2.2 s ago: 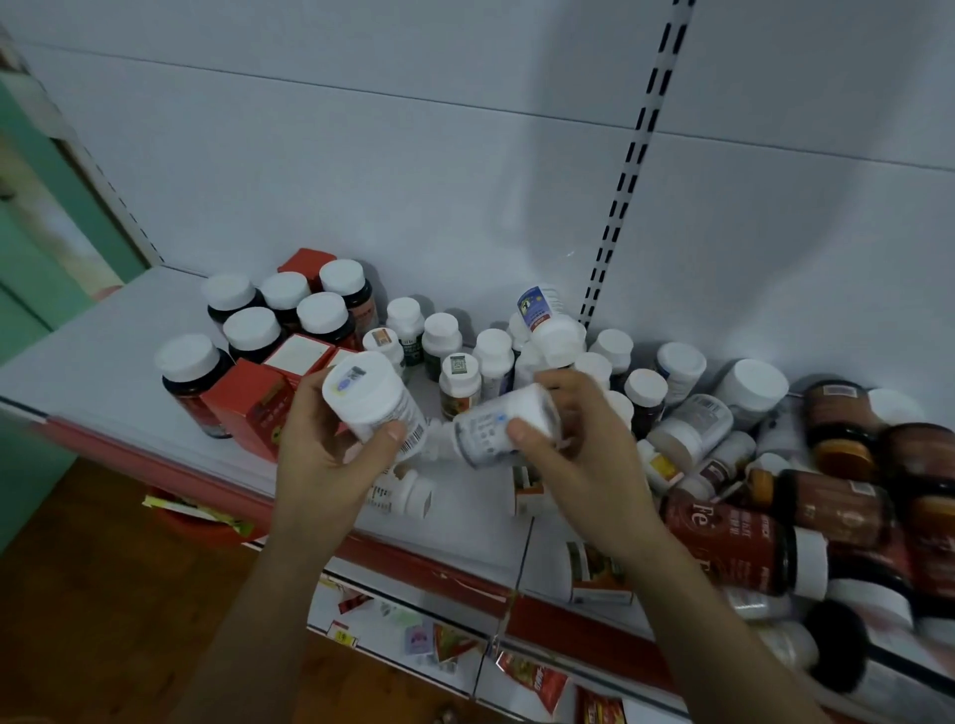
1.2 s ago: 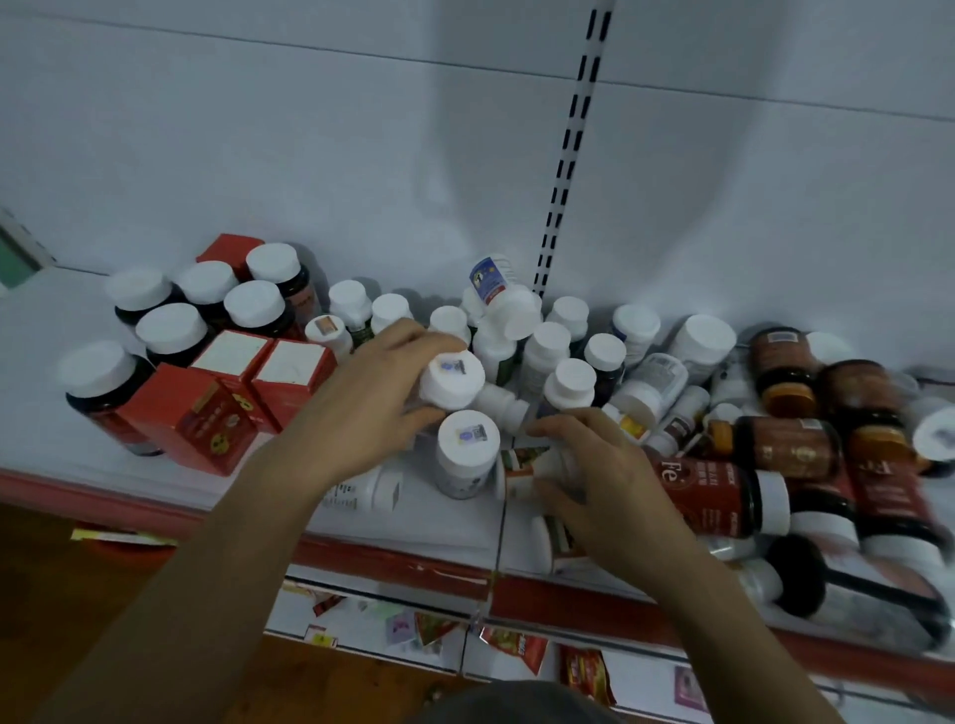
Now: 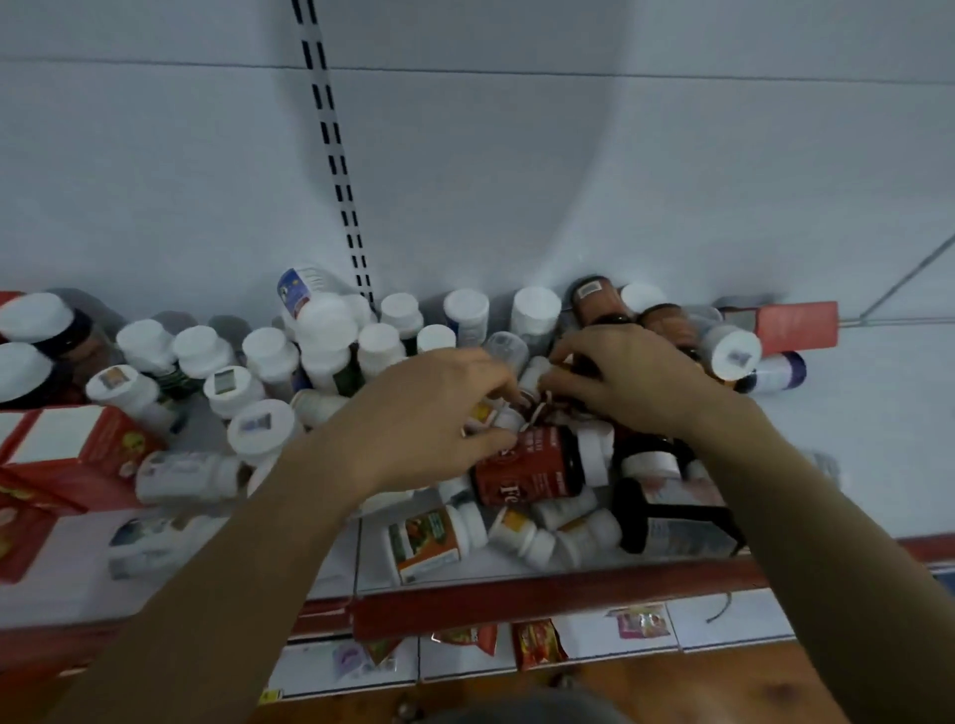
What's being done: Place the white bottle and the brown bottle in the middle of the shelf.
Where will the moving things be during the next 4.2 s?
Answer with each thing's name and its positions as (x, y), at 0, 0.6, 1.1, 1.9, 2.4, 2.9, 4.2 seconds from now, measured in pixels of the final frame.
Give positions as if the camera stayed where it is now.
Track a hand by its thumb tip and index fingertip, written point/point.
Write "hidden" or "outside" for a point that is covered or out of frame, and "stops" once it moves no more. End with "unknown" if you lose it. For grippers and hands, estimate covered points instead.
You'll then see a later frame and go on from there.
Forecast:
red Fe bottle with white cap: (540, 464) (513, 352) (586, 423) (371, 459) outside outside hidden
dark bottle with pink and white label: (686, 519) (686, 519) (678, 510) (508, 377) outside outside hidden
brown bottle with orange cap: (582, 373) (704, 345) (645, 370) hidden hidden hidden (599, 357)
left hand: (522, 433)/(519, 396) (522, 349)/(472, 310) (605, 415)/(519, 374) (401, 445)/(284, 387) outside outside (580, 376)/(589, 355)
right hand: (540, 378)/(553, 368) (671, 296)/(664, 289) (754, 507)/(734, 461) (556, 324)/(544, 302) outside outside (682, 442)/(705, 384)

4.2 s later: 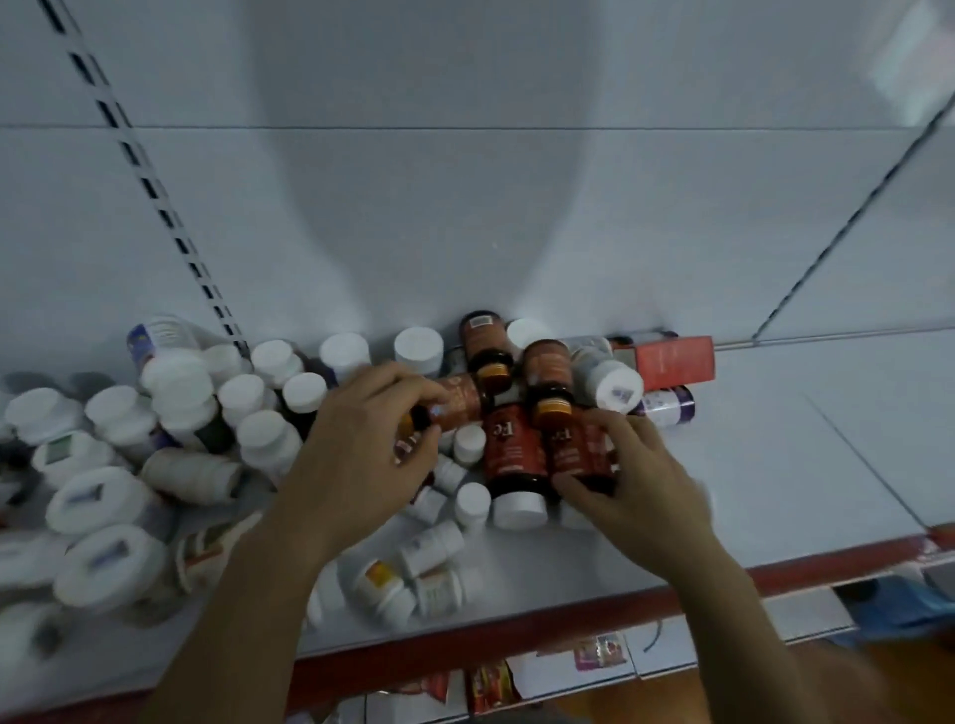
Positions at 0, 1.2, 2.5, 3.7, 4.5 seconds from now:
white wide-cap bottle with blue sticker: (102, 509) (102, 509) (102, 509) (102, 509) (175, 428)
red Fe bottle with white cap: (515, 463) (517, 436) outside outside outside
red Fe bottle with white cap: (582, 460) (633, 388) outside outside outside
brown bottle with orange cap: (445, 405) (419, 408) stops
white bottle with orange cap sticker: outside outside outside outside (33, 557)
left hand: (433, 424)/(443, 401) (521, 429)/(507, 396) outside outside (42, 576)/(80, 516)
right hand: (553, 482)/(578, 420) (634, 396)/(658, 344) outside outside (159, 389)/(191, 364)

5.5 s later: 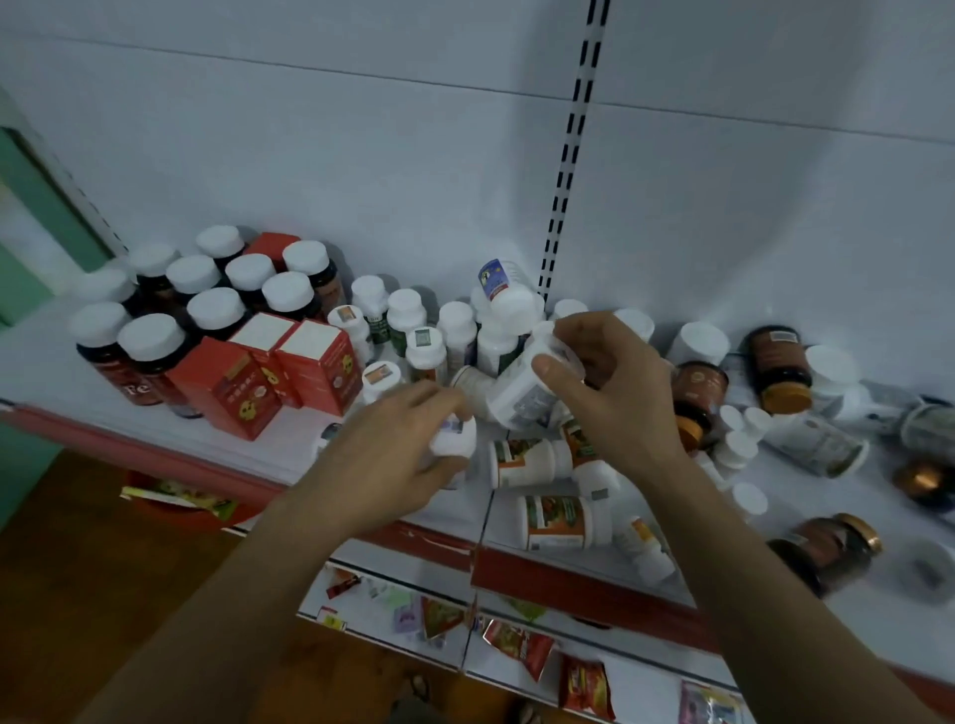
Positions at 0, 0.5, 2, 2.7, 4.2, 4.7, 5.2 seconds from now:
white wide-cap bottle with blue sticker: (531, 382) (456, 412) (466, 410) stops
white wide-cap bottle with blue sticker: (452, 443) (407, 384) stops
tiny white bottle with dark red label: hidden (725, 448) (759, 448) outside hidden hidden hidden
tiny white-capped bottle: (746, 502) (746, 502) outside outside hidden hidden hidden
left hand: (465, 459)/(468, 417) (410, 407)/(419, 372) (729, 457)/(725, 422) outside outside outside (759, 529)/(735, 493)
right hand: (541, 359)/(558, 328) (484, 409)/(495, 379) outside outside outside outside (867, 500)/(842, 457)

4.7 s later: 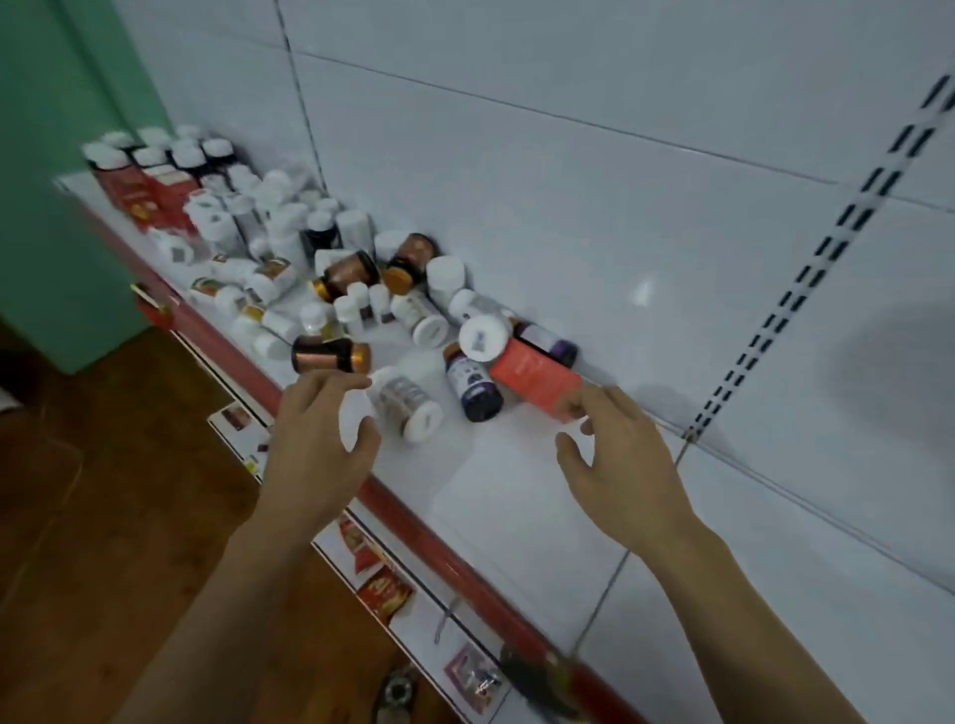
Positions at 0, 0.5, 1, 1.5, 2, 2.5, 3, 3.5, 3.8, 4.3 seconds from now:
tiny white bottle with yellow label: (316, 319) (316, 319) (301, 298) (482, 310) (945, 617) outside hidden hidden hidden hidden
tiny white bottle: (348, 313) (348, 313) (363, 297) (668, 404) outside outside outside hidden hidden hidden
red carton: (536, 378) (536, 378) (536, 378) (536, 378) (536, 378) (536, 378) (536, 378) (536, 378) (514, 361) (564, 341)
left hand: (370, 422)/(366, 384) (294, 322)/(297, 300) (302, 296)/(301, 281) (490, 312)/(499, 286) outside outside outside (346, 351)/(345, 337) (378, 330)/(387, 316) (404, 336)/(413, 335)
right hand: (561, 439)/(556, 409) (341, 312)/(338, 281) (348, 303)/(356, 287) (650, 399)/(695, 399) outside outside outside (589, 430)/(589, 381) (496, 377)/(509, 313) (537, 329)/(595, 299)

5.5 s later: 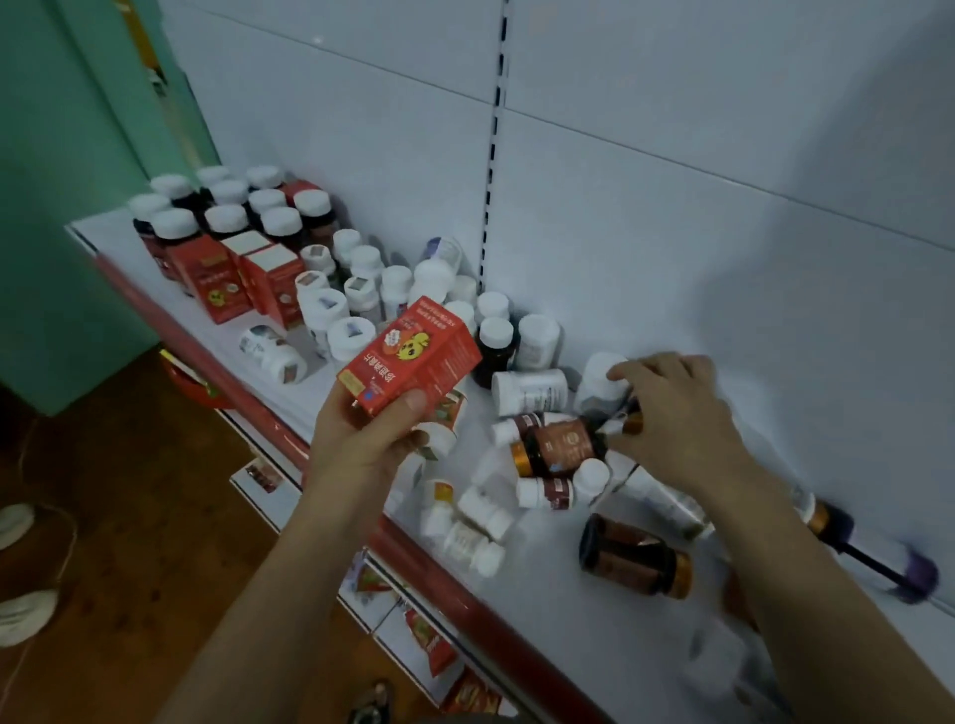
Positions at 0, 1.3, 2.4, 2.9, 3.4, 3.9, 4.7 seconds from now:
red carton: (409, 360) (216, 282) (216, 295) (216, 295) (216, 295) (216, 295) hidden
white bottle with orange and green label: (384, 405) (384, 405) (384, 405) (393, 408) (402, 380) (392, 373) (382, 375)
white bottle with orange and green label: (439, 422) (439, 422) (439, 422) (441, 420) (453, 420) (453, 401) (453, 401)
white bottle with pale label: (399, 349) (399, 349) (413, 369) (424, 361) stops
white jar with plain lid: (530, 393) (530, 393) (530, 393) (530, 393) (530, 393) (522, 391) (604, 399)
left hand: (430, 388)/(401, 359) (238, 304)/(222, 263) (356, 326)/(372, 323) (385, 408)/(398, 384) (384, 406)/(415, 345) (392, 380)/(409, 342) (487, 340)/(498, 344)
right hand: (611, 436)/(614, 377) (393, 242)/(381, 219) (410, 362)/(421, 348) (410, 430)/(458, 428) (438, 429)/(470, 416) (520, 402)/(529, 372) (564, 408)/(616, 366)

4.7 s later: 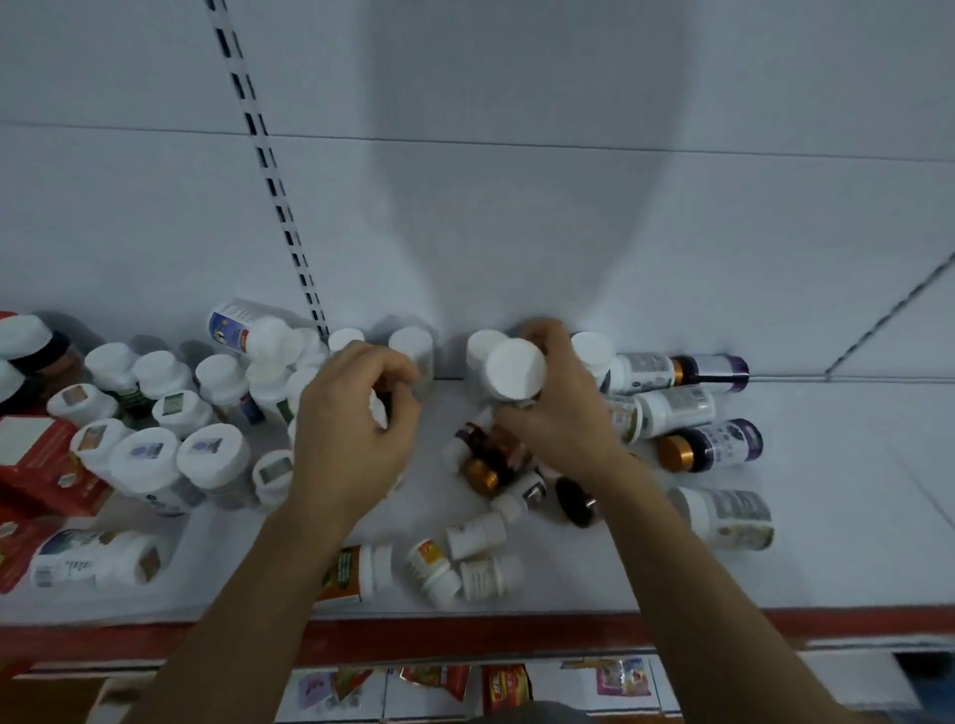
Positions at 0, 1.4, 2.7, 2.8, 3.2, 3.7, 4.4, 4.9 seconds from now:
white jar with plain lid: (515, 373) (910, 380) stops
white jar with gold label: (624, 418) (638, 428) (859, 381) stops
white jar with gold label: (722, 518) (705, 508) outside outside outside outside outside hidden
white jar with lid sticker: (675, 411) (675, 411) (675, 411) (675, 411) (659, 415) (737, 393) outside outside
white jar with lid sticker: (642, 372) (642, 372) (642, 372) (642, 372) (648, 372) (665, 360) (915, 421) outside
left hand: (401, 384)/(414, 382) (670, 407)/(624, 397) (676, 391)/(667, 361) (645, 400)/(637, 372) (635, 367)/(651, 327) (661, 379)/(657, 340) (930, 442)/(882, 366) (817, 424)/(805, 385)
right hand: (494, 402)/(519, 342) (722, 540)/(704, 460) (800, 393)/(808, 358) (740, 394)/(738, 363) (661, 441)/(646, 393) (712, 414)/(740, 374) outside outside

